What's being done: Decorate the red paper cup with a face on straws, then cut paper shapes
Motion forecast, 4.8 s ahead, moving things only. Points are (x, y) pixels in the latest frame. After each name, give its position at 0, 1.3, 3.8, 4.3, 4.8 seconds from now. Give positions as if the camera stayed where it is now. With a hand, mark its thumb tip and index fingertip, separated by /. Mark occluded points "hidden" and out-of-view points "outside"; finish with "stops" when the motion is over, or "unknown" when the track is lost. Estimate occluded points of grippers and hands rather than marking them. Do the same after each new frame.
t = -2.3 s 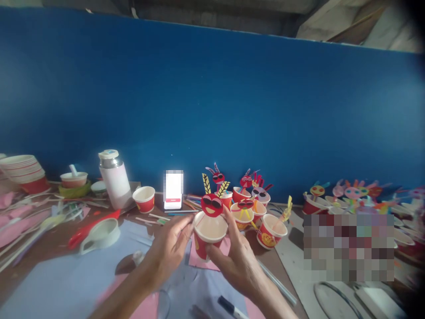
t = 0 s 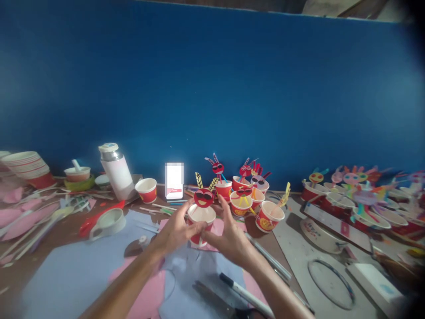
red paper cup with a red face and yellow leaf-shaped ears: (201, 223) (212, 212) (192, 182) (191, 182) (205, 191)
black-handled scissors: (231, 311) (231, 311) (231, 311) (269, 273) (293, 249)
left hand: (206, 221)/(201, 198) (210, 205)/(208, 197) (178, 182)/(189, 175) (179, 182)/(188, 175) (190, 188)/(200, 183)
right hand: (206, 231)/(221, 194) (234, 231)/(234, 213) unknown

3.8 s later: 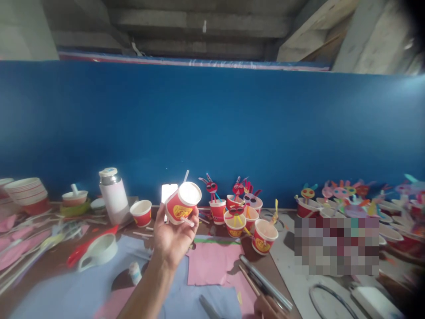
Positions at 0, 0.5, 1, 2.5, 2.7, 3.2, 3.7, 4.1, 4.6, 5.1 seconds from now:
red paper cup with a red face and yellow leaf-shaped ears: (183, 203) (182, 203) (195, 212) (208, 223) (207, 220) (211, 239) (217, 244) stops
black-handled scissors: (212, 309) (248, 284) (273, 267) (241, 228) (258, 232) outside outside outside outside outside
left hand: (171, 203)/(181, 196) (172, 204)/(181, 196) (182, 209)/(192, 204) (197, 215)/(207, 213) (192, 212)/(201, 210) (204, 231)/(201, 210) (216, 255)/(217, 225) (214, 258)/(215, 224) (192, 276)/(196, 284) outside

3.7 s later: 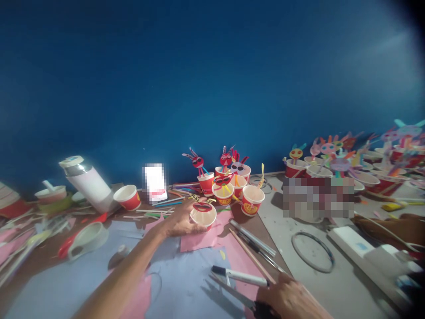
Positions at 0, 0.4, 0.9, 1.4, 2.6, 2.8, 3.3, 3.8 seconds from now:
black-handled scissors: (249, 282) (242, 287) (234, 294) (209, 303) outside outside (235, 308) (235, 296)
left hand: (199, 227)/(199, 199) (197, 230)/(199, 198) (173, 251)/(179, 256) (187, 305)/(196, 285) (180, 313)/outside (175, 313)/outside (148, 286)/(135, 316) (156, 305)/outside

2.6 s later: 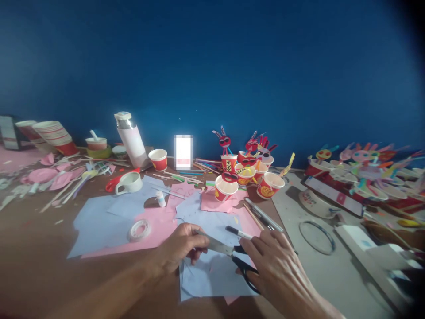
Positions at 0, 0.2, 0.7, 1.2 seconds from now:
black-handled scissors: (230, 251) (229, 251) (245, 253) (245, 247)
left hand: (210, 240)/(207, 245) (206, 239)/(203, 245) (186, 218)/(176, 233) (193, 230)/(187, 245)
right hand: (247, 269)/(242, 249) (249, 269)/(242, 247) (262, 269)/(254, 250) (265, 266)/(252, 248)

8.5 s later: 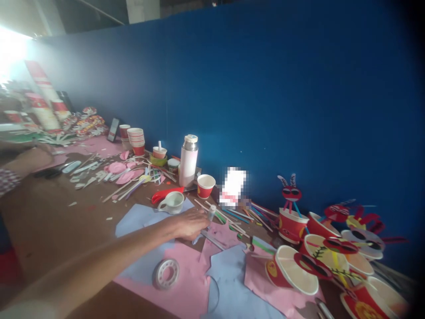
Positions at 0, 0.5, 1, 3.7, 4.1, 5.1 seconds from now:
pale blue straw: (214, 241) (230, 227) (226, 271) hidden (244, 266) (238, 271)
pair of translucent white straws: (212, 237) (225, 222) (224, 262) (218, 230) (219, 249) (227, 267)
left hand: (200, 231)/(201, 232) (200, 226)/(202, 233) (234, 274)/(233, 268) (226, 271)/(228, 271) (229, 271)/(235, 272) (240, 299)/(245, 289)

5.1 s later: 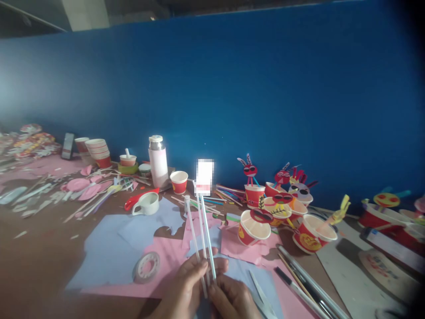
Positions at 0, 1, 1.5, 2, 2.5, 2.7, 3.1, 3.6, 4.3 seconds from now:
pale blue straw: (209, 241) (202, 242) (198, 242) (198, 241) (191, 239) (200, 243) (216, 238) outside (239, 313)
pair of translucent white straws: (198, 239) (196, 235) (191, 234) (190, 232) (182, 227) (173, 234) (186, 224) (229, 264) (242, 257)
left hand: (209, 259)/(214, 252) (208, 255)/(211, 256) (206, 254)/(209, 258) (202, 244)/(204, 247) (194, 237)/(199, 234) (196, 241)/(203, 237) (198, 241)/(206, 244) (229, 302)/(240, 310) outside
right hand: (207, 284)/(213, 307) (206, 287)/(212, 316) unknown

